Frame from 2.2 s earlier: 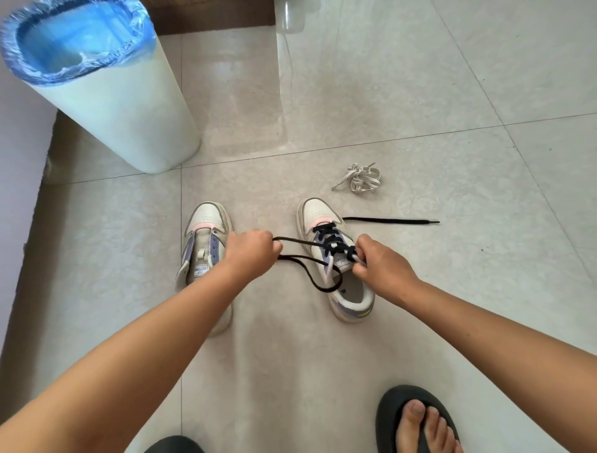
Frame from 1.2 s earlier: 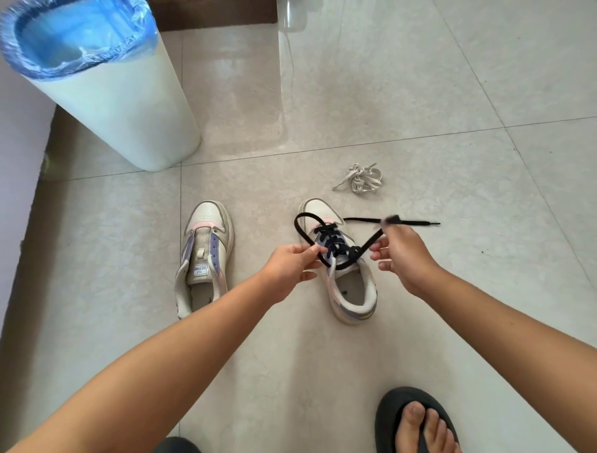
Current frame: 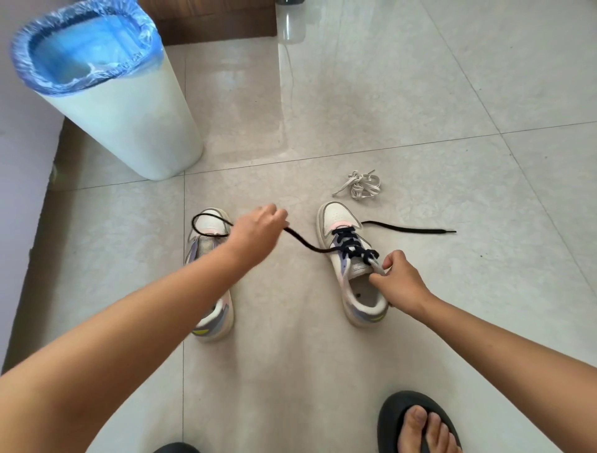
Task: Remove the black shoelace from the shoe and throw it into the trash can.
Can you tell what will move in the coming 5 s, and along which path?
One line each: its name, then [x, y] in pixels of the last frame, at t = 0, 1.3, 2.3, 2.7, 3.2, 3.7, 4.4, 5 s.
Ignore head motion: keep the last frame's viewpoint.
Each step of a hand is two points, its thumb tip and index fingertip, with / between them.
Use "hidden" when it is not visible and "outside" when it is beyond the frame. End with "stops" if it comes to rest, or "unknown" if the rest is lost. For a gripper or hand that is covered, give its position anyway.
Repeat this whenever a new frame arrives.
white sneaker with pink and purple trim: [353, 263] [335, 276] [333, 265] [330, 264] [330, 263] [329, 257] stops
black shoelace: [340, 243] [331, 261] [335, 251] [329, 250] [337, 249] [336, 245] [329, 234] [329, 240]
left hand: [280, 229]/[277, 217] [305, 261]/[318, 250] [302, 255]/[313, 241] [300, 254]/[311, 242] [298, 254]/[310, 242] [297, 252]/[307, 242] [312, 260]/[304, 256] [319, 257]/[310, 240]
right hand: [371, 274]/[383, 268] [339, 273]/[343, 292] [365, 257]/[367, 240] [358, 278]/[358, 288] [329, 275]/[336, 275] [335, 272]/[346, 275] [367, 248]/[373, 230] [345, 257]/[349, 242]

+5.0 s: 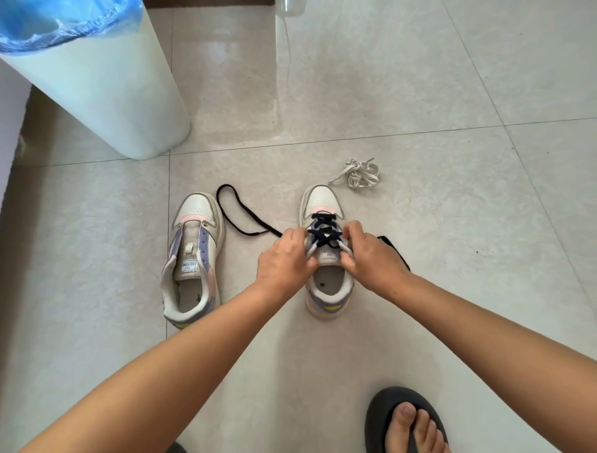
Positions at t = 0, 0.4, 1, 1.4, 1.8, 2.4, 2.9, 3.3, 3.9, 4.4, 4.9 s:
white sneaker with pink and purple trim: [326, 250] [323, 273] [331, 277] [331, 276] [328, 269] [326, 262] [333, 256] [333, 256] [333, 256] [333, 256] [339, 248]
black shoelace: [324, 231] [324, 231] [327, 253] [327, 252] [326, 242] [325, 239] [324, 238] [331, 234] [328, 228] [341, 225] [338, 222]
left hand: [313, 249]/[303, 230] [297, 279]/[287, 270] [324, 264]/[316, 272] [314, 260]/[309, 270] [315, 252]/[314, 266] [313, 249]/[307, 257] [305, 244]/[301, 258] [270, 238]/[264, 240] [306, 237]/[299, 245] [249, 230]/[241, 233] [320, 227]/[317, 240]
right hand: [340, 249]/[345, 234] [349, 278]/[357, 269] [335, 257]/[344, 265] [350, 249]/[351, 248] [334, 243]/[347, 254] [339, 243]/[347, 255] [348, 240]/[356, 251] [386, 231]/[392, 239] [368, 232]/[375, 242] [418, 220]/[427, 237] [363, 230]/[370, 238]

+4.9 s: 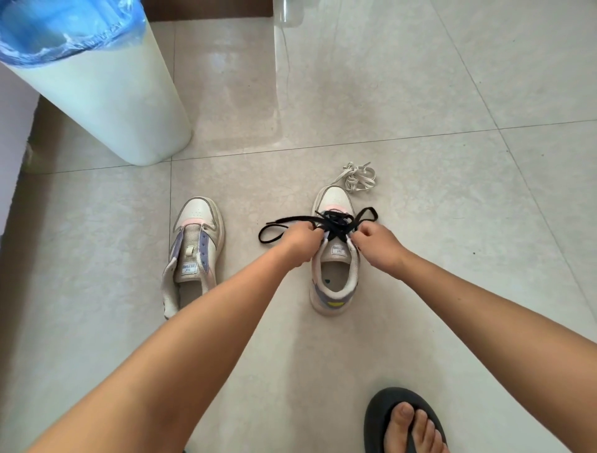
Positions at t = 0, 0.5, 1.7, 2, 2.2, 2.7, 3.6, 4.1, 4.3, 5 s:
white sneaker with pink and purple trim: [335, 249] [326, 248] [361, 243] [333, 256] [333, 255] [336, 258] [329, 275] [321, 263] [323, 262] [332, 254]
black shoelace: [335, 224] [332, 229] [367, 218] [342, 230] [342, 230] [340, 241] [330, 242] [331, 237] [331, 239] [339, 233]
left hand: [317, 229]/[314, 242] [274, 233]/[269, 234] [274, 243]/[269, 252] [329, 246]/[320, 233] [321, 231]/[320, 223] [313, 256]/[326, 235] [321, 256]/[322, 251] [303, 222]/[309, 237] [306, 219]/[311, 243] [309, 210]/[326, 224]
right hand: [359, 232]/[366, 240] [475, 220]/[478, 218] [374, 242]/[383, 238] [337, 246]/[350, 244] [347, 242]/[351, 240] [364, 251]/[361, 245] [339, 245]/[344, 255] [372, 217]/[379, 245] [363, 214]/[347, 237] [385, 211]/[367, 215]

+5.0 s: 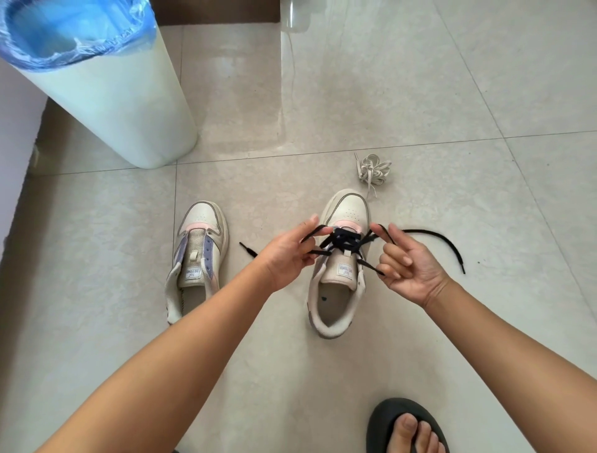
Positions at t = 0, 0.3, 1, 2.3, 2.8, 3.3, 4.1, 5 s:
white sneaker with pink and purple trim: [340, 263] [343, 248] [322, 260] [322, 260] [322, 260] [331, 252] [352, 259] [348, 262]
black shoelace: [345, 241] [350, 233] [329, 236] [320, 233] [319, 222] [326, 229] [344, 252] [365, 242]
left hand: [315, 217]/[332, 231] [286, 217]/[289, 226] [276, 202]/[278, 193] [237, 179]/[254, 206] [258, 192]/[268, 214] [285, 256]/[260, 267] [327, 259]/[331, 256] [316, 265]/[331, 257]
right hand: [391, 220]/[373, 223] [433, 212]/[431, 235] [425, 211]/[429, 209] [441, 202]/[417, 218] [421, 205]/[419, 223] [354, 243]/[352, 236] [345, 262]/[344, 259] [357, 281]/[369, 270]

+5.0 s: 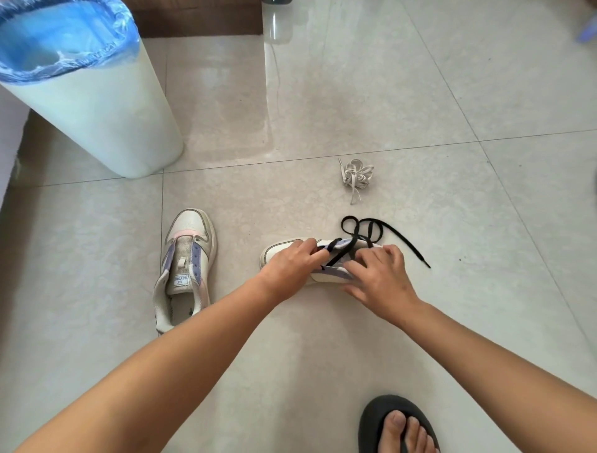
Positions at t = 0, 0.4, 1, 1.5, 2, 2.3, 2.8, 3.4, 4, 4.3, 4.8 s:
white sneaker with pink and purple trim: [331, 262] [332, 262] [333, 259] [331, 258] [329, 257] [332, 258] [329, 258] [333, 260] [333, 260] [343, 253] [312, 279]
black shoelace: [350, 243] [347, 244] [347, 245] [323, 248] [339, 240] [323, 247] [339, 240] [317, 248] [334, 241] [332, 231] [337, 243]
left hand: [303, 267]/[317, 259] [324, 274]/[315, 265] [312, 270]/[309, 264] [256, 245]/[264, 247] [315, 251]/[310, 265] [274, 251]/[275, 257] [306, 266]/[309, 271] [202, 256]/[212, 252] [299, 264]/[300, 271] [237, 219]/[242, 210] [300, 271]/[295, 262]
right hand: [344, 282]/[355, 270] [342, 269]/[356, 267] [343, 263]/[360, 264] [344, 261]/[359, 265] [344, 261]/[358, 264] [347, 260]/[360, 265] [346, 261]/[360, 265] [347, 261]/[364, 268] [348, 261]/[362, 270] [354, 253]/[367, 268] [352, 279]/[347, 259]

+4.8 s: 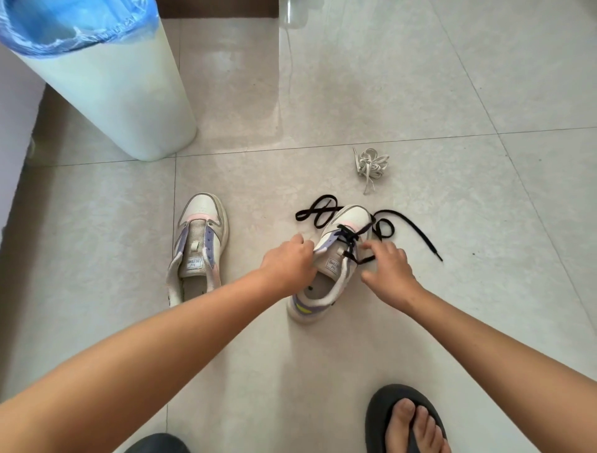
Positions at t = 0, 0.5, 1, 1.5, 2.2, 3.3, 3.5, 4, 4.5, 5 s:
white sneaker with pink and purple trim: [331, 263] [316, 265] [312, 263] [311, 260] [308, 258] [310, 254] [309, 252] [309, 253] [305, 245] [306, 269]
black shoelace: [350, 232] [358, 232] [341, 228] [340, 229] [337, 235] [346, 228] [345, 228] [348, 232] [343, 216] [335, 270]
left hand: [313, 258]/[307, 249] [283, 236]/[300, 227] [308, 270]/[293, 266] [304, 271]/[295, 267] [298, 267]/[291, 261] [309, 249]/[305, 236] [313, 247]/[308, 234] [308, 237]/[302, 219] [303, 231]/[290, 216] [277, 237]/[282, 229]
right hand: [364, 269]/[360, 249] [397, 201]/[395, 206] [326, 273]/[326, 263] [337, 273]/[335, 269] [355, 275]/[346, 278] [339, 283]/[333, 274] [344, 295]/[334, 281] [328, 298]/[333, 281] [321, 246]/[328, 242] [336, 312]/[336, 315]

